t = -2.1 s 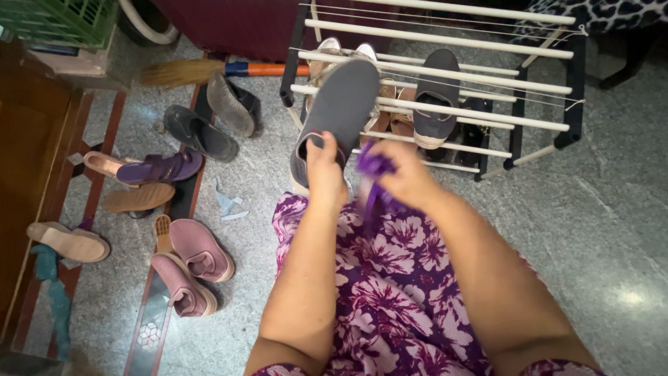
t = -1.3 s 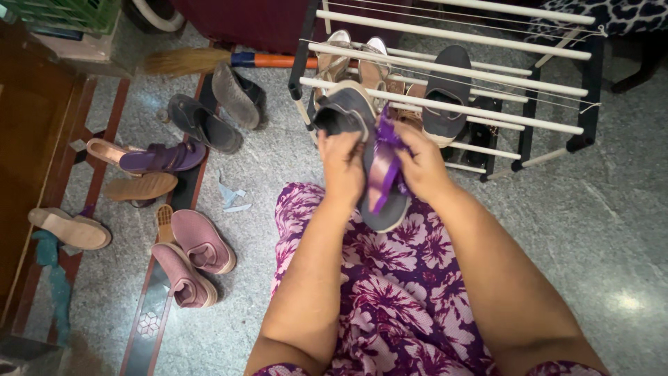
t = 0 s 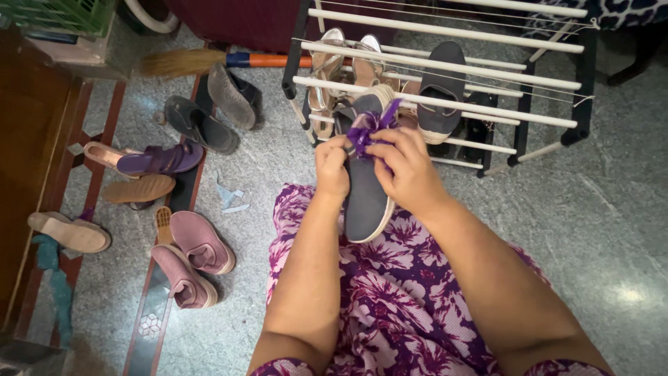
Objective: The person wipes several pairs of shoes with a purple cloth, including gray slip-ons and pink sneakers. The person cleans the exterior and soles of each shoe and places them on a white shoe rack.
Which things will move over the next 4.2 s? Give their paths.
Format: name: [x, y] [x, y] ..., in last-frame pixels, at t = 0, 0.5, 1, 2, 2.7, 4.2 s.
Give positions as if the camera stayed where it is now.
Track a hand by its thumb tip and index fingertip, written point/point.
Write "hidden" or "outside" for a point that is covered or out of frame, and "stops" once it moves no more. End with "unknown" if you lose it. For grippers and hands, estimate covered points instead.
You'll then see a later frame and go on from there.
gray slip-on shoe: [368, 172] [398, 200] [369, 147] [386, 186] [366, 178] [367, 149]
purple cloth: [371, 127] [453, 150] [410, 145] [408, 133] [396, 124] [431, 107]
left hand: [345, 152]/[354, 155] [386, 194]/[387, 190] [379, 150]/[374, 150] [376, 166]/[389, 173] [317, 157]/[347, 157] [307, 145]/[343, 123]
right hand: [377, 158]/[373, 147] [435, 125]/[431, 121] [399, 144]/[413, 120] [403, 124]/[409, 108] [414, 138]/[409, 121] [430, 125]/[435, 100]

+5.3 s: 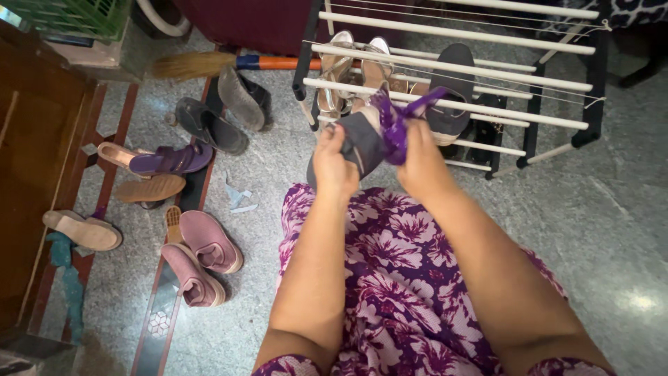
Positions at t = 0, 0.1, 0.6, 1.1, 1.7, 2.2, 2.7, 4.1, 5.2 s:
gray slip-on shoe: [353, 146] [348, 145] [345, 107] [423, 96] [436, 90] [414, 90] [414, 106] [381, 105] [405, 124]
purple cloth: [397, 123] [393, 130] [429, 130] [429, 156] [432, 154] [486, 96] [380, 150] [423, 173] [416, 181]
left hand: [338, 127]/[344, 121] [327, 124]/[332, 118] [378, 161]/[382, 150] [392, 171]/[404, 167] [413, 179]/[354, 104] [397, 151]/[359, 105] [385, 157]/[365, 117] [374, 173]/[333, 152] [384, 171]/[378, 152]
right hand: [401, 154]/[403, 123] [398, 160]/[398, 130] [433, 115]/[418, 113] [427, 120]/[418, 110] [441, 112]/[426, 101] [469, 102]/[516, 81] [388, 179]/[386, 168] [408, 162]/[413, 139] [420, 155]/[416, 154]

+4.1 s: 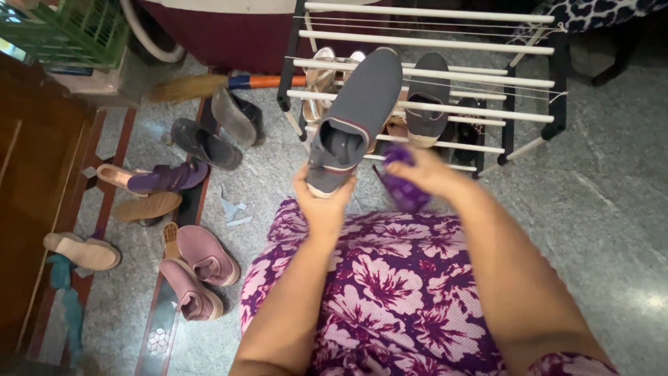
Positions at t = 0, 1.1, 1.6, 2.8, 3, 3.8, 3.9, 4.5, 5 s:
gray slip-on shoe: [355, 118] [387, 134] [384, 100] stops
gray slip-on shoe: [428, 99] [428, 99] [428, 99] [416, 88] [421, 89] [408, 89] [408, 89] [415, 89] [416, 92]
purple cloth: [402, 180] [402, 188] [393, 153] [409, 145] [415, 150] [401, 169] [415, 199] [409, 160] [406, 156]
left hand: [354, 182]/[314, 165] [363, 179]/[357, 162] [361, 175]/[355, 156] [368, 182]/[360, 162] [369, 182]/[361, 161] [373, 182]/[365, 162] stops
right hand: [386, 170]/[391, 148] [404, 163]/[400, 163] [398, 127]/[394, 125] [412, 130]/[442, 116] [416, 140]/[454, 104] [410, 177]/[422, 172] [419, 192]/[427, 182] [405, 143]/[424, 104] [413, 138]/[432, 114]

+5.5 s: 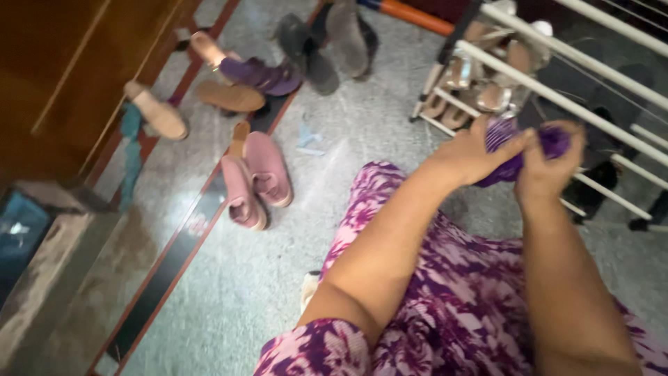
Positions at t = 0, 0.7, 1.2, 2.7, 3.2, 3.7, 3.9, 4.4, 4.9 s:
purple cloth: [520, 148] [292, 188] [288, 219] [356, 197] [592, 197] outside [637, 127] [499, 164] [614, 115]
pink knit sneaker: [242, 194] [242, 194] [236, 198] [319, 175] [561, 155] [540, 138] [535, 149] [554, 111] [531, 138]
left hand: [521, 145]/[483, 118] [267, 175]/[272, 162] [258, 218]/[246, 216] [300, 244]/[302, 232] [512, 172]/[513, 170] [503, 135]/[514, 127] [505, 140]/[527, 143] [469, 125]/[517, 125] [478, 133]/[533, 133]
right hand: [531, 133]/[549, 129] [292, 190]/[302, 161] [286, 223]/[291, 208] [337, 180]/[345, 155] [569, 176]/[595, 159] [667, 144]/outside [611, 141]/[652, 115] [493, 166]/[497, 140] [603, 120]/[641, 100]

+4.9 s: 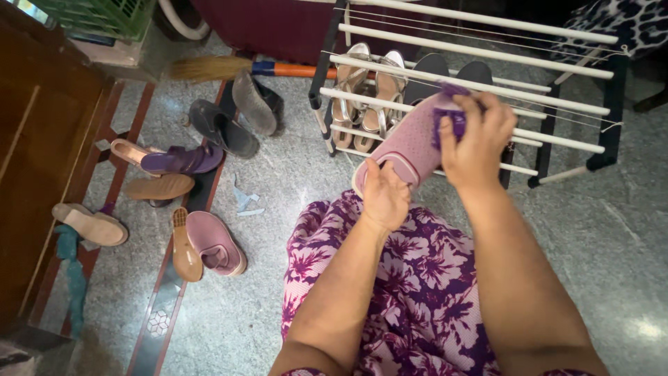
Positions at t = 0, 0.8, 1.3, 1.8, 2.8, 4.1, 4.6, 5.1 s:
purple cloth: [449, 115] [484, 111] [381, 171] [466, 122] [415, 151] [395, 176] [447, 146] [449, 137]
pink knit sneaker: [407, 146] [426, 149] [417, 122] [426, 147] [399, 113] [384, 165] [384, 155] [404, 131]
left hand: [365, 155]/[409, 142] [381, 160]/[425, 152] [355, 155]/[396, 147] [379, 154]/[419, 140] [328, 149]/[381, 118] [426, 190]/[432, 170] [393, 167]/[391, 166] [394, 155]/[388, 136]
right hand: [445, 120]/[459, 101] [489, 113]/[493, 98] [386, 175]/[375, 154] [474, 137]/[476, 108] [421, 160]/[419, 140] [405, 174]/[399, 155] [453, 151]/[452, 133] [446, 141]/[462, 117]

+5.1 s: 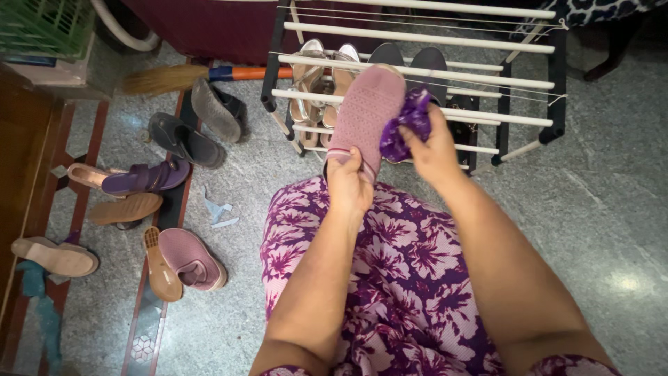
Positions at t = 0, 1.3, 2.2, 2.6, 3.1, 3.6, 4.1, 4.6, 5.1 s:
purple cloth: [407, 125] [424, 114] [387, 145] [408, 132] [365, 142] [345, 162] [374, 151] [352, 163] [360, 152]
pink knit sneaker: [363, 123] [386, 150] [324, 128] [333, 134] [298, 146] [312, 132] [366, 142] [309, 135] [304, 139]
left hand: [356, 149]/[350, 130] [361, 149]/[370, 133] [309, 145]/[330, 127] [279, 157]/[327, 117] [261, 170]/[283, 129] [302, 148]/[344, 138] [367, 156]/[357, 128] [288, 144]/[316, 124] [269, 153]/[297, 124]
right hand: [405, 129]/[417, 105] [418, 122]/[428, 97] [377, 194]/[382, 128] [388, 175]/[389, 128] [368, 158]/[368, 141] [347, 178]/[331, 164] [382, 147]/[366, 135] [365, 178]/[342, 168] [371, 184]/[351, 180]

